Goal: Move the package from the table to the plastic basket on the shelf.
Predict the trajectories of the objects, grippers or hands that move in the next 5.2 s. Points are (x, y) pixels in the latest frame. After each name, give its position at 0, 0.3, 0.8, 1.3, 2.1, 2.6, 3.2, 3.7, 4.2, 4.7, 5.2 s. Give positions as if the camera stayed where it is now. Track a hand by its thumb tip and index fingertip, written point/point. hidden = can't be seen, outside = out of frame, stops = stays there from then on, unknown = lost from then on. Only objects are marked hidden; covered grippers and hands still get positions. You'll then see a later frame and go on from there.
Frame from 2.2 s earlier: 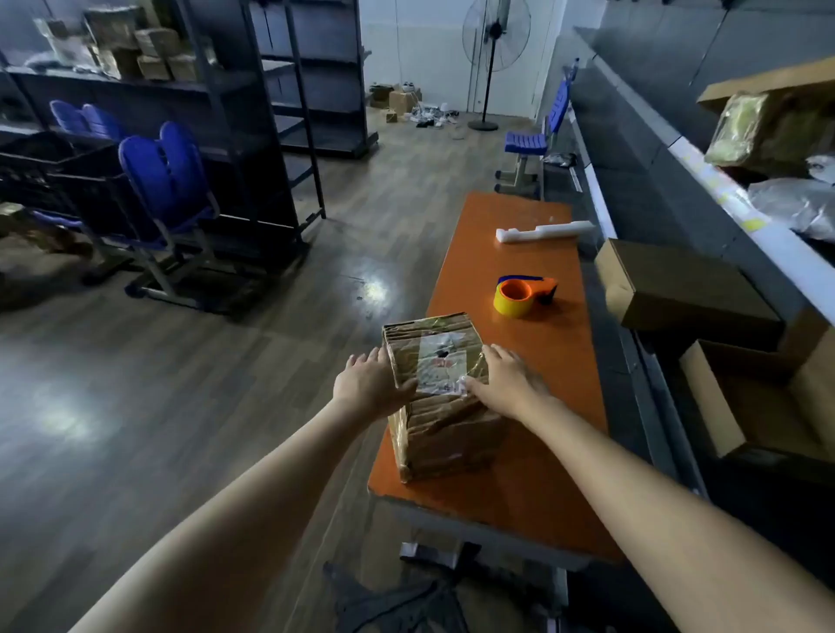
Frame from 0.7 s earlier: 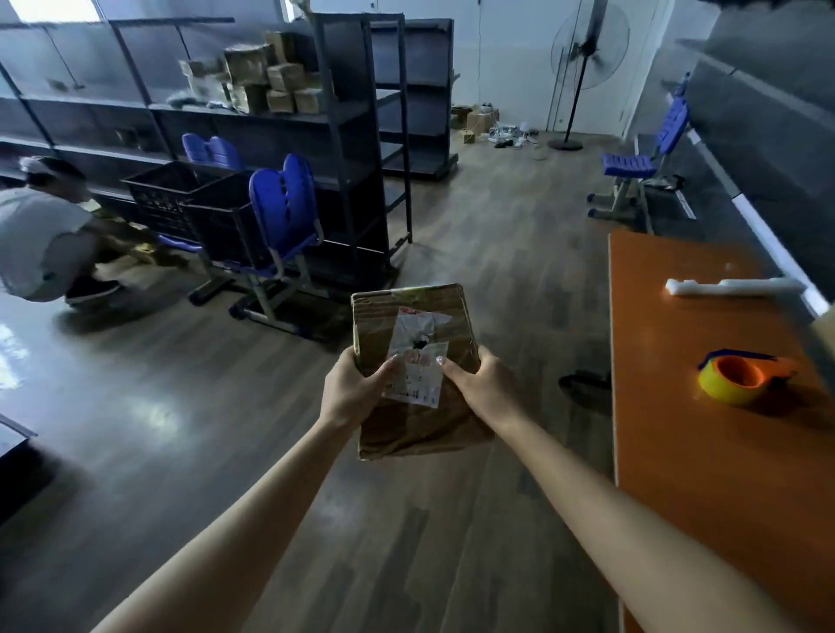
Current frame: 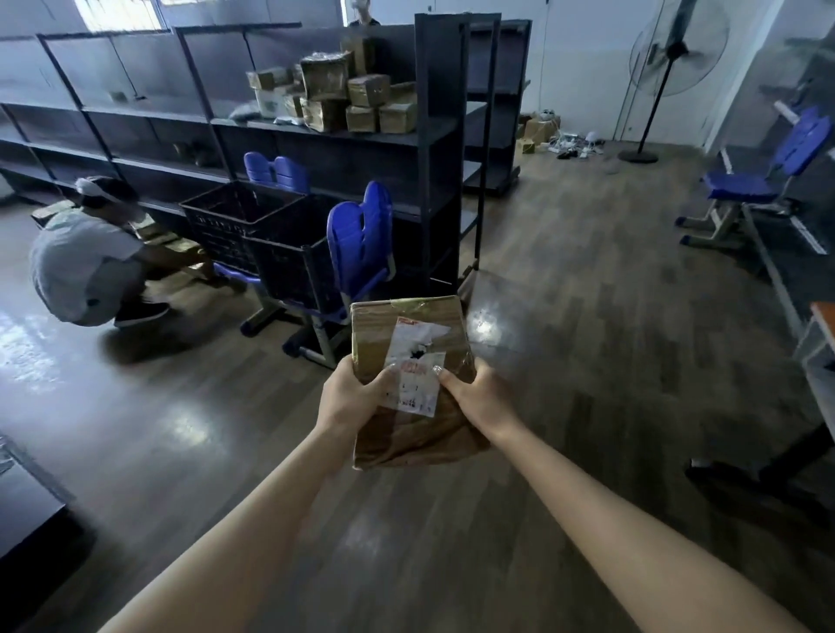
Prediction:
taped cardboard box with torn white label: (415, 380) (354, 304) (300, 234) (283, 186) (271, 168) (272, 159) (289, 184) (304, 203) (320, 223) (326, 235) (326, 234)
left hand: (395, 363)/(378, 359) (335, 289)/(326, 288) (285, 219)/(279, 221) (272, 172)/(266, 175) (261, 157)/(262, 157) (260, 150)/(263, 147) (280, 177)/(282, 175) (296, 193)/(297, 190) (311, 216)/(311, 213) (318, 226)/(318, 225) (320, 224)/(319, 216)
right hand: (435, 367)/(448, 364) (367, 287)/(381, 286) (308, 223)/(323, 226) (288, 174)/(303, 180) (273, 162)/(284, 165) (276, 156)/(290, 156) (296, 174)/(297, 178) (311, 193)/(314, 200) (327, 215)/(328, 220) (333, 227)/(337, 233) (331, 226)/(349, 228)

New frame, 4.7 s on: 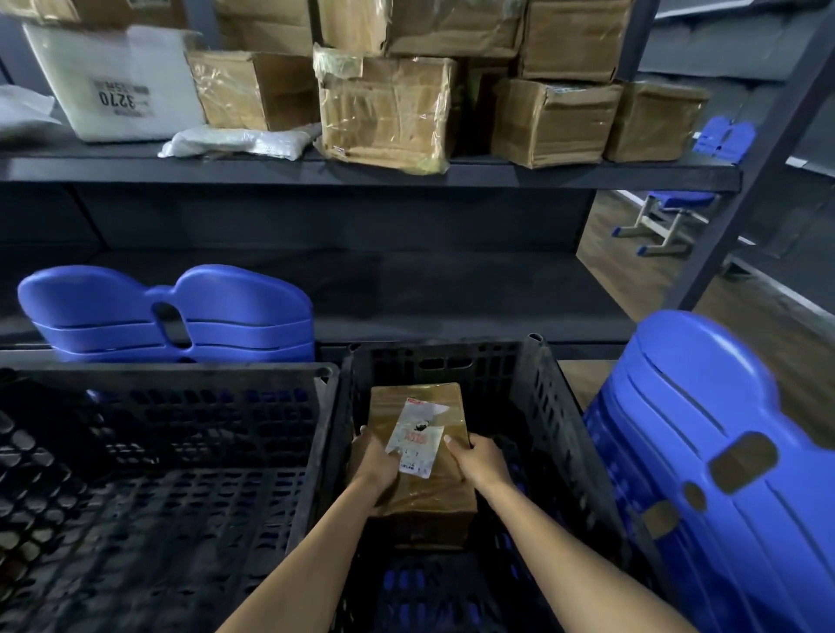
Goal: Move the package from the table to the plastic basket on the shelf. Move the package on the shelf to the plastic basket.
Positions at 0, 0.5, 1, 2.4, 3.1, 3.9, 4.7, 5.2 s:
taped cardboard box with torn white label: (420, 459) (420, 459) (418, 437) stops
large cardboard box with label marked 69: (420, 23) (420, 23) (420, 23) outside (416, 50) outside (407, 115) (424, 323)
left hand: (395, 449)/(383, 439) (404, 442)/(373, 410) (375, 484)/(403, 443) outside outside outside unknown
right hand: (445, 435)/(447, 442) (441, 435)/(471, 417) (453, 493)/(427, 446) outside outside outside unknown

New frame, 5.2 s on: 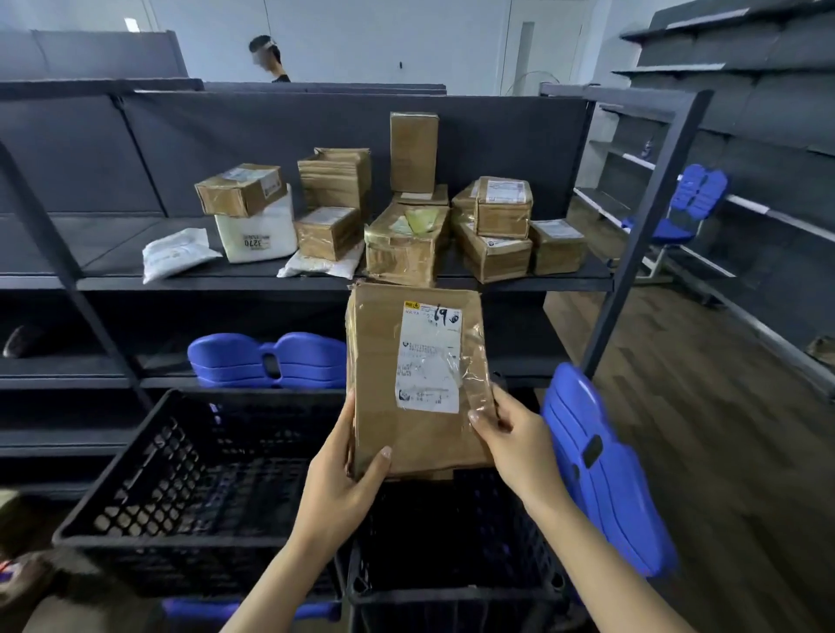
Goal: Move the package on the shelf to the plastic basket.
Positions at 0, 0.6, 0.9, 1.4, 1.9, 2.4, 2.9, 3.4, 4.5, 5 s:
large cardboard box with label marked 69: (419, 378) (418, 377) (413, 370) (388, 374) (324, 380) (298, 418) (310, 462) (315, 479) (331, 484) (325, 476)
left hand: (383, 448)/(360, 388) (372, 416)/(359, 380) (369, 411)/(353, 374) (336, 394)/(335, 368) (258, 374)/(265, 368) (240, 397)/(251, 381) (272, 434)/(288, 415) (282, 450)/(304, 427) (303, 451)/(320, 430) (288, 489)/(292, 452)
right hand: (472, 413)/(469, 378) (471, 405)/(479, 370) (466, 409)/(471, 370) (427, 404)/(435, 373) (324, 406)/(328, 392) (271, 436)/(289, 428) (279, 472)/(299, 475) (300, 484)/(291, 481) unknown

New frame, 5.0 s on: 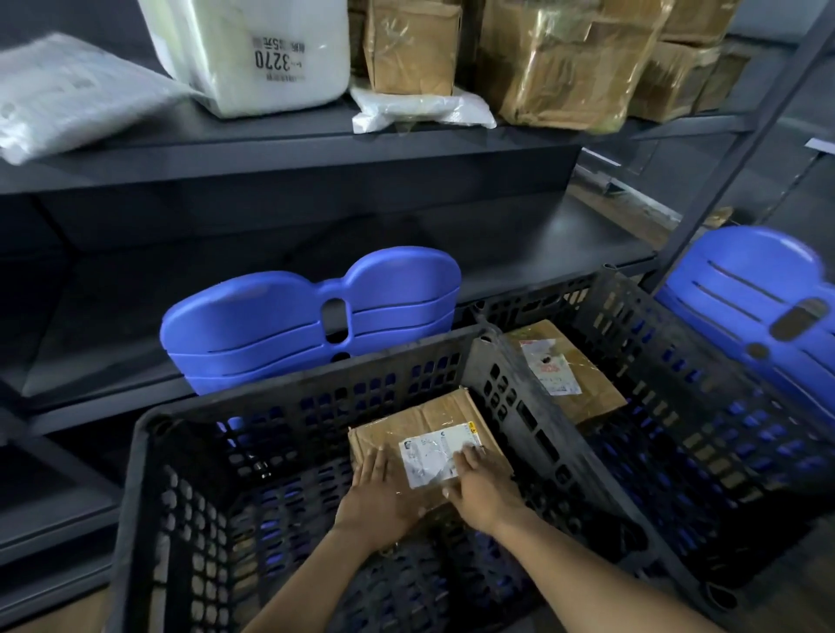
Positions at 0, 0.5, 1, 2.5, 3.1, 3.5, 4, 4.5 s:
taped cardboard box with yellow-green patch: (565, 63) (565, 63) (565, 63) (564, 53) (576, 26) outside outside (747, 206)
left hand: (423, 500)/(387, 445) (417, 466)/(384, 415) (369, 233)/(325, 147) (584, 15)/(498, 12) (576, 10)/(532, 13) outside outside (763, 209)/(755, 192)
right hand: (446, 479)/(457, 444) (452, 456)/(453, 410) (475, 219)/(479, 154) outside/(615, 26) (638, 2)/(615, 15) outside outside (816, 196)/(783, 193)

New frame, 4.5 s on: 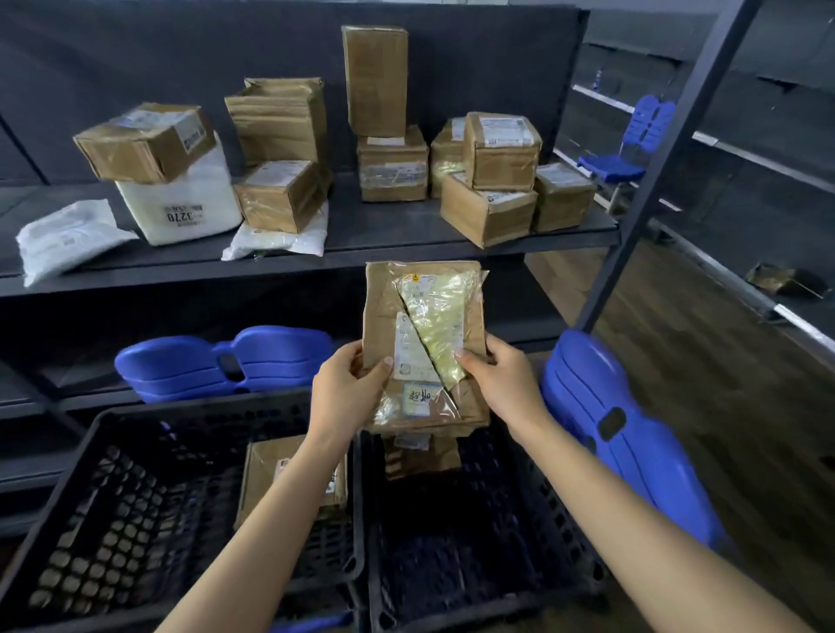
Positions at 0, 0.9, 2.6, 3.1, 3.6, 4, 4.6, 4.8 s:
taped cardboard box with yellow-green patch: (424, 346) (470, 511) (439, 549) (443, 550) (446, 526) stops
left hand: (388, 358)/(386, 346) (439, 516)/(425, 512) unknown
right hand: (457, 349)/(456, 339) (491, 494)/(503, 471) (466, 550)/(464, 548) (468, 556)/(452, 513) (474, 556)/(454, 522) (474, 475)/(465, 425) (507, 270)/(513, 226) (524, 213)/(536, 171)

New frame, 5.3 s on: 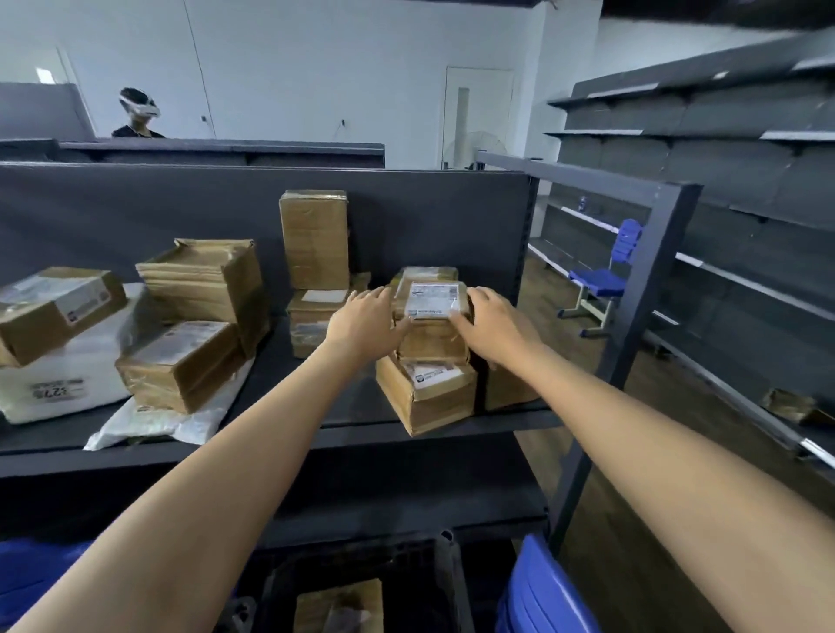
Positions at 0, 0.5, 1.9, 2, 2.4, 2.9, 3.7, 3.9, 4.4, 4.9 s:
small cardboard box with red-and-white barcode label: (432, 317) (431, 320) (379, 479) (376, 493) (384, 515) (408, 550) outside outside outside outside
left hand: (410, 315)/(389, 289) (425, 303)/(398, 291) (337, 561)/(305, 483) (333, 586)/(295, 501) (346, 632)/(309, 546) outside/(348, 577) outside outside outside outside
right hand: (450, 309)/(465, 291) (447, 298)/(465, 281) (410, 562)/(447, 468) (407, 584)/(446, 483) (419, 616)/(449, 514) (448, 632)/(458, 569) outside outside outside outside

